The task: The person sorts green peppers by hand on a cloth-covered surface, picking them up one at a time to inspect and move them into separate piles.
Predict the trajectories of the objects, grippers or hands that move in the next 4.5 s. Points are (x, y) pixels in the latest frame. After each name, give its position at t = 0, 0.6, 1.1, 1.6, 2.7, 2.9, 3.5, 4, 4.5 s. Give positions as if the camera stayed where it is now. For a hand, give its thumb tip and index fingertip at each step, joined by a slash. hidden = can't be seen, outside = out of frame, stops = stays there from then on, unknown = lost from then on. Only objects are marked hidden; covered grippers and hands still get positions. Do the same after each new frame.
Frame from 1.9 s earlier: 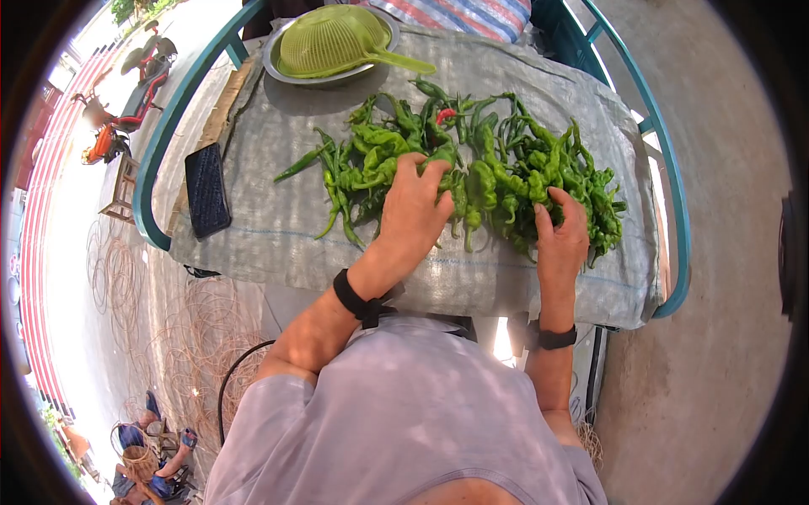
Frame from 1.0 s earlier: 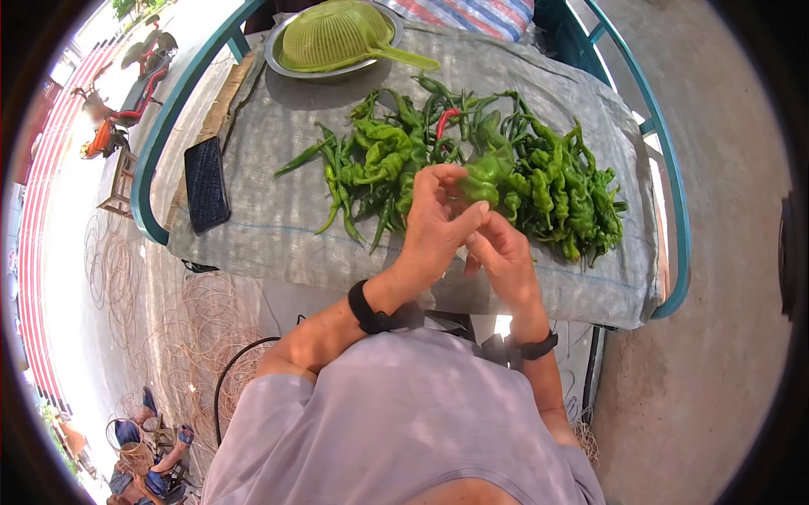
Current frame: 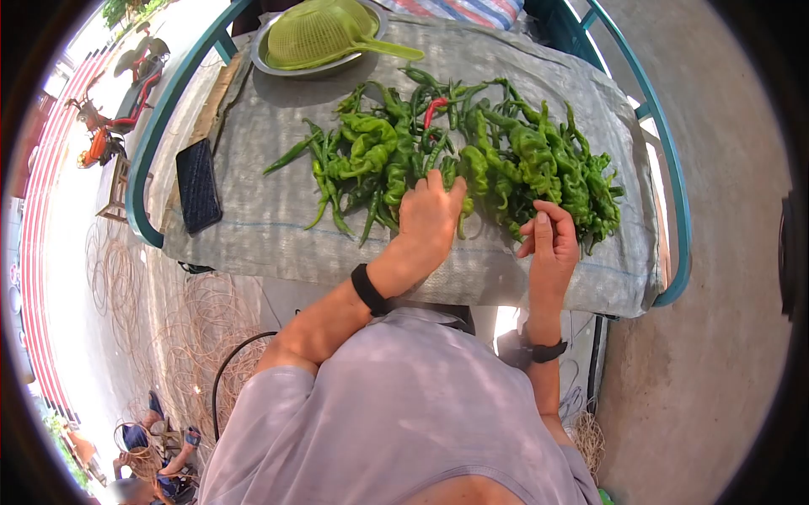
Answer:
pale green pointed pepper: (474, 170) (472, 174) (470, 182) (505, 139) (521, 134) (541, 125) (558, 151) (558, 151) hidden
plump curled green pepper: (369, 130) (369, 130) (369, 134) (365, 115) hidden hidden (456, 165) stops
long twisted green pepper: hidden hidden hidden hidden (398, 128) (398, 128) (398, 128) (401, 131) (438, 132)
left hand: (452, 211)/(456, 183) (441, 181)/(441, 156) (382, 169)/(369, 141) (368, 141)/(351, 118) (441, 183)/(448, 163) (449, 191)/(449, 172) (408, 184)/(406, 153) (411, 186)/(410, 152) (449, 166)/(418, 122)
right hand: (542, 214)/(535, 203) (460, 236)/(471, 232) (483, 220)/(473, 224) (514, 203)/(505, 199) (526, 186)/(521, 181) (540, 187)/(537, 182) (559, 185)/(568, 175) (542, 201)/(541, 188) (475, 211)/(469, 196)

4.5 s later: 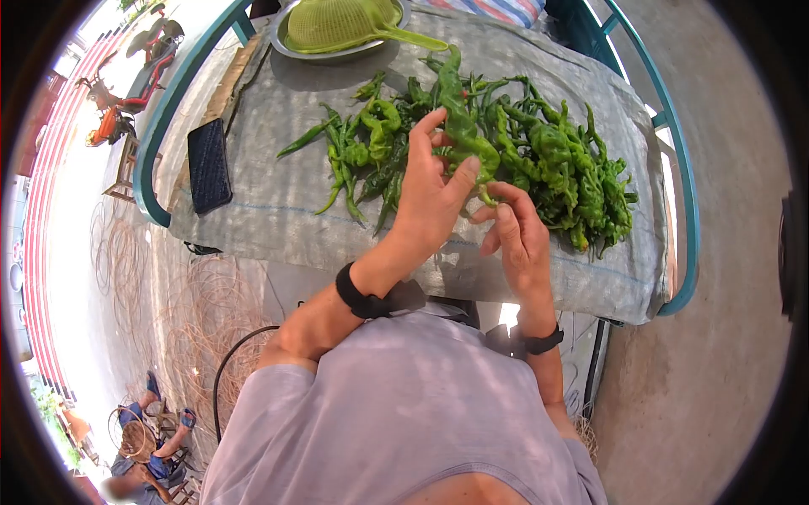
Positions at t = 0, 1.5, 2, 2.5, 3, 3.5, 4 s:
long twisted green pepper: (461, 124) (511, 153) (509, 145) (509, 145) (509, 145) (509, 145) hidden
dark green pepper: hidden hidden hidden hidden (427, 156) (443, 121) (520, 119)
left hand: (471, 159)/(442, 112) (446, 198)/(444, 175) (404, 181)/(410, 166) (401, 186)/(410, 150) (440, 171)/(437, 132) (447, 144)/(444, 129) (444, 173)/(428, 134)
right hand: (495, 206)/(488, 190) (532, 208)/(528, 198) (499, 207)/(499, 197) (458, 219)/(456, 211) (444, 221)/(451, 206) (462, 196)/(458, 205) (508, 169)/(502, 166)

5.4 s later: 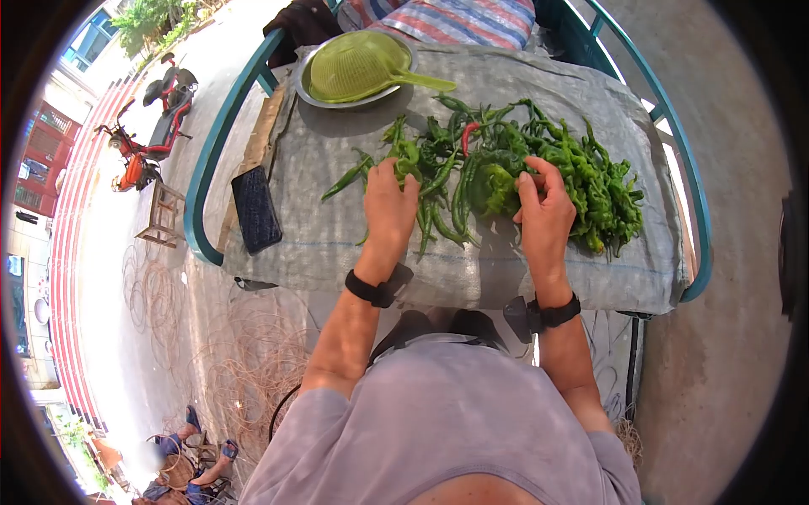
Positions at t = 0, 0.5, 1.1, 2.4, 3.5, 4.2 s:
bent light green pepper: (406, 158) (418, 168) (487, 193) (482, 175) hidden hidden
tapered bright green pepper: hidden hidden hidden (396, 161) (424, 152) (413, 173)
left hand: (410, 176)/(392, 161) (426, 196)/(422, 188) (413, 185)/(411, 169) (447, 233)/(445, 210) (416, 173)/(426, 165) (420, 186)/(413, 188)
right hand: (524, 176)/(527, 161) (461, 209)/(463, 216) (501, 227)/(496, 250) (469, 209)/(464, 204) (469, 211)/(463, 212) (468, 242)/(473, 253)

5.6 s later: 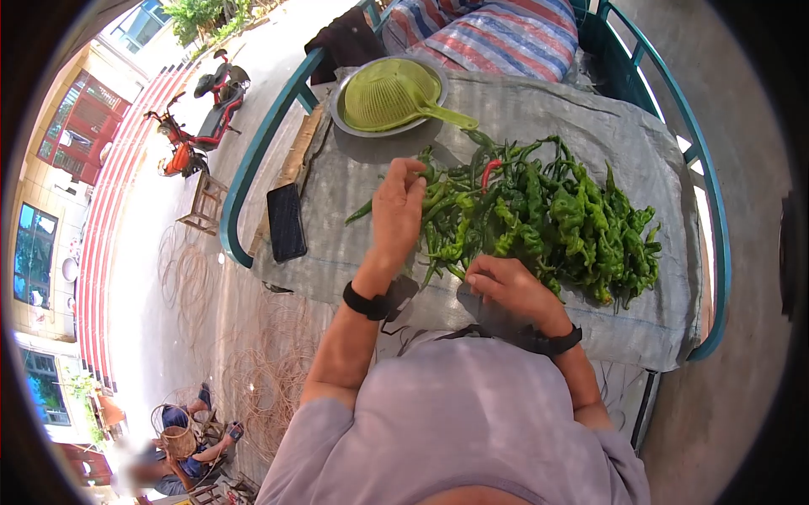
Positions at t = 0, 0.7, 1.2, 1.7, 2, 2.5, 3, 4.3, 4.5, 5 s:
tapered bright green pepper: (436, 196) (422, 204) (417, 208) (391, 206) (390, 203) (413, 215) (398, 218) (386, 213) (386, 213) hidden
smooth slender green pepper: hidden hidden hidden hidden hidden hidden (446, 186) (438, 169) (439, 147) (417, 181)
left hand: (419, 184)/(419, 172) (403, 220)/(405, 200) (413, 227)/(401, 198) (389, 220)/(381, 203) (392, 219)/(385, 204) (411, 233)/(396, 212) (401, 235)/(388, 220) (410, 241)/(405, 224) (411, 240)/(407, 227) (395, 225)/(388, 242)
right hand: (472, 281)/(473, 283) (472, 285)/(472, 286) (443, 232)/(440, 218) (444, 219)/(445, 202) (447, 200)/(454, 182) (432, 263)/(441, 260) (443, 227)/(432, 212) (455, 183)/(460, 172) (435, 179)/(442, 172) (446, 203)/(442, 194)

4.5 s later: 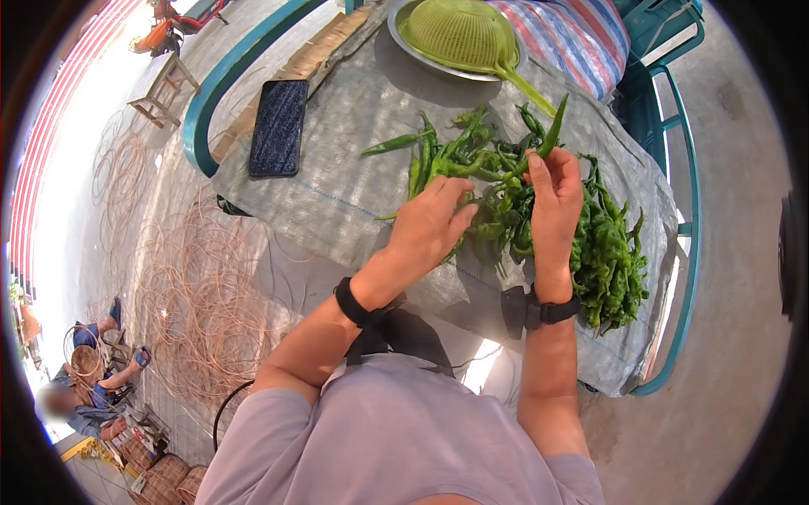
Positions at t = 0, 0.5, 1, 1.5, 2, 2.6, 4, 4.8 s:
smooth slender green pepper: (554, 129) (476, 141) hidden hidden hidden hidden hidden hidden
slim pointed green pepper: hidden hidden hidden (457, 151) (470, 120) (480, 140) hidden hidden
left hand: (470, 211)/(469, 193) (462, 187)/(439, 202) (445, 183)/(433, 184) (466, 190)/(449, 184) (484, 155)/(470, 148) (474, 164)/(477, 146) (514, 230)/(531, 202) (470, 210)/(491, 204)
right hand: (532, 158)/(535, 152) (499, 179)/(500, 168) (498, 186)/(501, 167) (565, 186)/(568, 178) (511, 236)/(509, 222) (534, 213)/(540, 207) (536, 216)/(544, 209) (503, 253)/(506, 233)

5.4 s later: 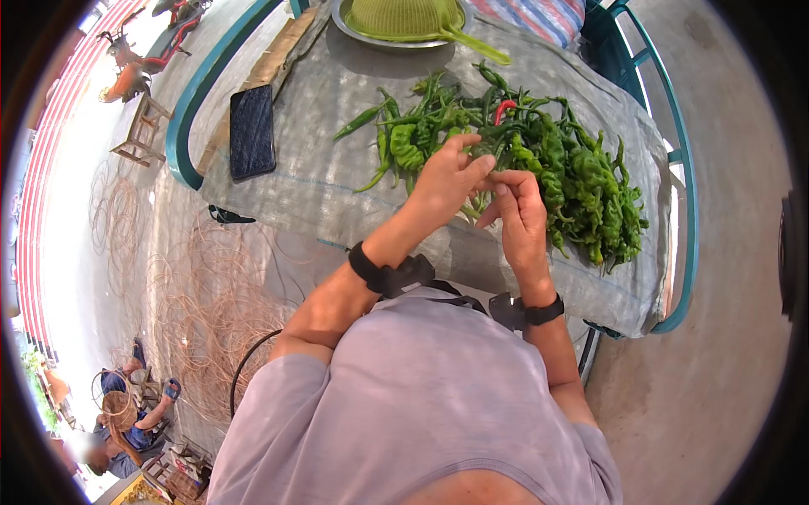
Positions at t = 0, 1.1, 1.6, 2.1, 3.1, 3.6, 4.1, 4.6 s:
large long-tipped green pepper: hidden hidden hidden hidden (527, 151) (511, 95) (476, 107) (476, 107)
stubby crinkled green pepper: hidden hidden hidden hidden hidden (529, 164) (529, 164) (503, 144)
left hand: (493, 160)/(477, 144) (484, 183)/(472, 146) (499, 197)/(508, 179) (474, 157)/(476, 134) (518, 191)/(515, 185) (516, 141)/(493, 109) (484, 167)/(480, 142) (513, 169)/(492, 133)
right hand: (502, 182)/(494, 174) (547, 136)/(557, 120) (524, 239)/(523, 231) (570, 234)/(577, 221) (557, 203)/(559, 202) (508, 221)/(510, 205) (483, 223)/(501, 191) (503, 203)/(508, 187)

